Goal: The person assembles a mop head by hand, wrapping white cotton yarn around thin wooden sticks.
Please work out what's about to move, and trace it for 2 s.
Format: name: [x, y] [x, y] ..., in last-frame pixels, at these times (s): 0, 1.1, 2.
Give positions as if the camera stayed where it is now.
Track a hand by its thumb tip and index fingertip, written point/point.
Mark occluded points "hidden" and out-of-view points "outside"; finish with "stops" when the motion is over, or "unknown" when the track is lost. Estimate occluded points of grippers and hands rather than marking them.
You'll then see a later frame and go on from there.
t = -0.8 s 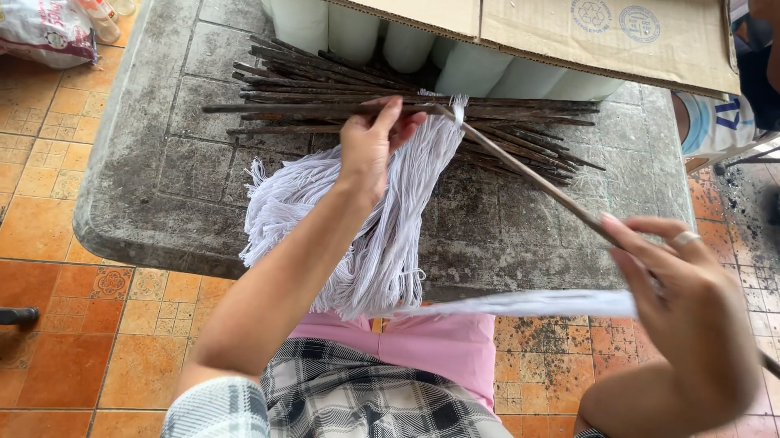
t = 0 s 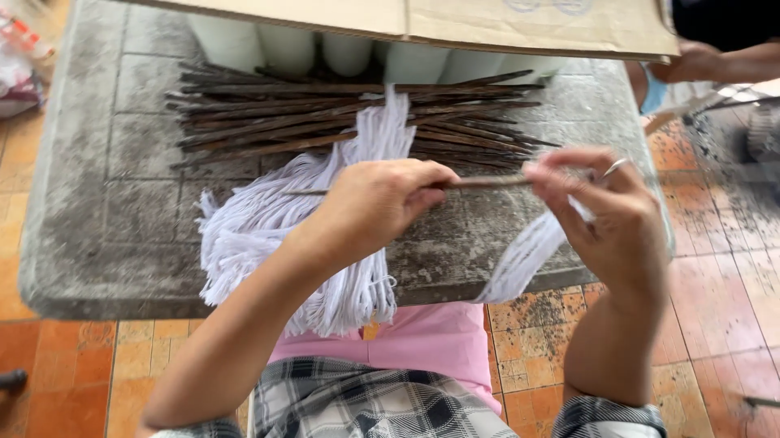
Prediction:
thin wooden stick: [487, 183] [555, 171] [544, 189]
small hank of white yarn: [531, 249] [553, 234] [576, 229]
left hand: [444, 197]/[455, 182] [485, 198]/[491, 179] [492, 210]/[502, 184]
right hand: [537, 190]/[530, 169] [635, 162]/[645, 157] [630, 196]/[629, 183]

